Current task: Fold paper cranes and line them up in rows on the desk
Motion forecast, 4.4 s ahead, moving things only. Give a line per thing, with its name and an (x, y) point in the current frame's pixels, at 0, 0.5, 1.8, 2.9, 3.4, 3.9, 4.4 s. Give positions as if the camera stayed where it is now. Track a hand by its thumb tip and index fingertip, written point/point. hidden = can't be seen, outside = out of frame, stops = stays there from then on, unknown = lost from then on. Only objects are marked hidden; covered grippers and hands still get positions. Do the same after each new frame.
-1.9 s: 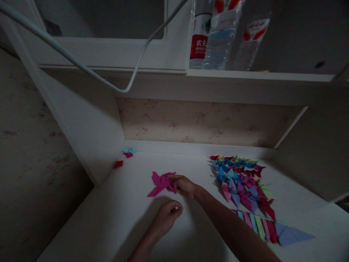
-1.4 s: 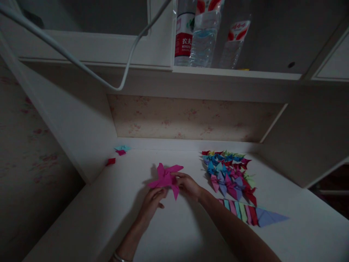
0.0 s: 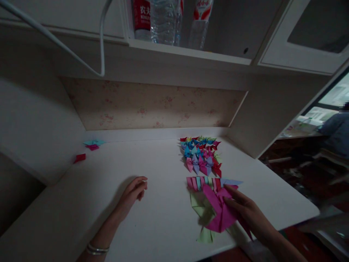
large magenta paper crane: (221, 208) (226, 211) (212, 195) stops
small red paper crane: (81, 158) (81, 158) (81, 158) hidden (107, 157) (138, 175) (136, 178)
right hand: (226, 197)/(222, 184) (228, 205)/(224, 192) (142, 171)/(142, 179) (141, 171)/(141, 180) (141, 171)/(141, 180) (142, 173)/(140, 167) (144, 173)/(140, 177)

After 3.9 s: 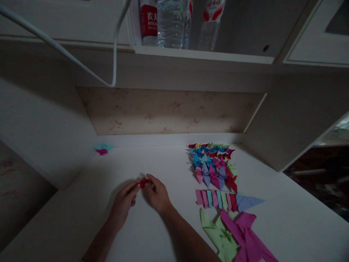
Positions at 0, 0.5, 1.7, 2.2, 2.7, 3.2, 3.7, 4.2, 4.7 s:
small red paper crane: (143, 183) (142, 186) (141, 186) (143, 183) (144, 184) (144, 183) (145, 189) (151, 190) (160, 175)
right hand: (147, 183)/(145, 176) (149, 183)/(145, 187) (150, 181)/(146, 186) (151, 180)/(147, 186) (152, 180)/(148, 186) (154, 180)/(149, 184) (153, 181)/(149, 187) (159, 198)/(156, 196) (248, 190)/(243, 190)

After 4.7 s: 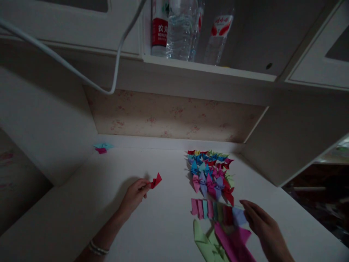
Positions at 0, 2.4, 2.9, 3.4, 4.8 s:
small red paper crane: (156, 181) hidden hidden (226, 156) (226, 156)
left hand: (151, 185)/(150, 185) (157, 196)/(156, 199) (156, 196)/(157, 199) (148, 190)/(150, 191) unknown

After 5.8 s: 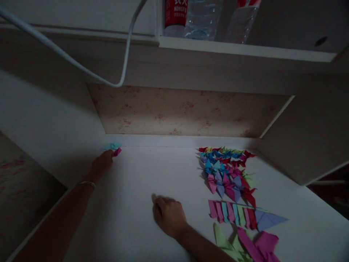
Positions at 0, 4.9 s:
small magenta paper crane: (117, 152) (247, 158)
left hand: (112, 157)/(115, 157) (122, 150)/(120, 151)

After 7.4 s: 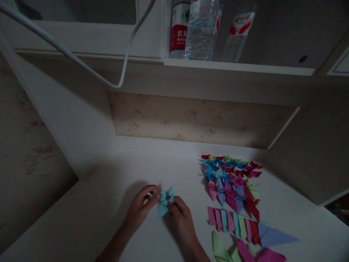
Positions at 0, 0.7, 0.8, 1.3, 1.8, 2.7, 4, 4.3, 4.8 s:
light blue paper crane: (165, 200) (161, 207) (161, 207) (164, 208) (159, 205) (275, 205) (265, 212) stops
left hand: (158, 196)/(159, 191) (161, 198)/(162, 197) (160, 198)/(161, 198) (161, 198)/(161, 193) (157, 194)/(156, 189) (159, 194)/(160, 195) (167, 206)/(170, 216) (164, 201)/(168, 207) (165, 199)/(168, 209)
right hand: (169, 204)/(164, 204) (164, 207)/(160, 208) (164, 206)/(160, 207) (167, 204)/(162, 207) (163, 201)/(160, 209) (281, 209)/(278, 209) (169, 205)/(164, 219) (165, 203)/(155, 207) (166, 203)/(155, 206)

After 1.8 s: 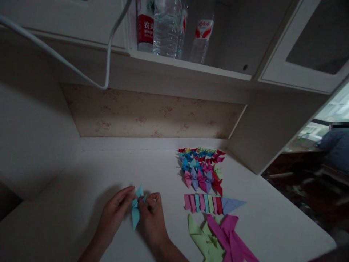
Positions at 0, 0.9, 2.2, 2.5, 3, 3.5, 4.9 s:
light blue paper crane: (137, 205) (233, 181) (225, 188) stops
left hand: (134, 194)/(134, 189) (137, 193)/(138, 195) (145, 203)/(149, 212) (143, 199)/(147, 204) (144, 197)/(147, 206) (143, 197)/(146, 207) (143, 199)/(143, 211)
right hand: (141, 199)/(138, 207) (236, 183)/(235, 184) (147, 201)/(143, 216) (143, 201)/(133, 208) (144, 201)/(133, 207) (143, 202)/(133, 210) (143, 203)/(132, 213)

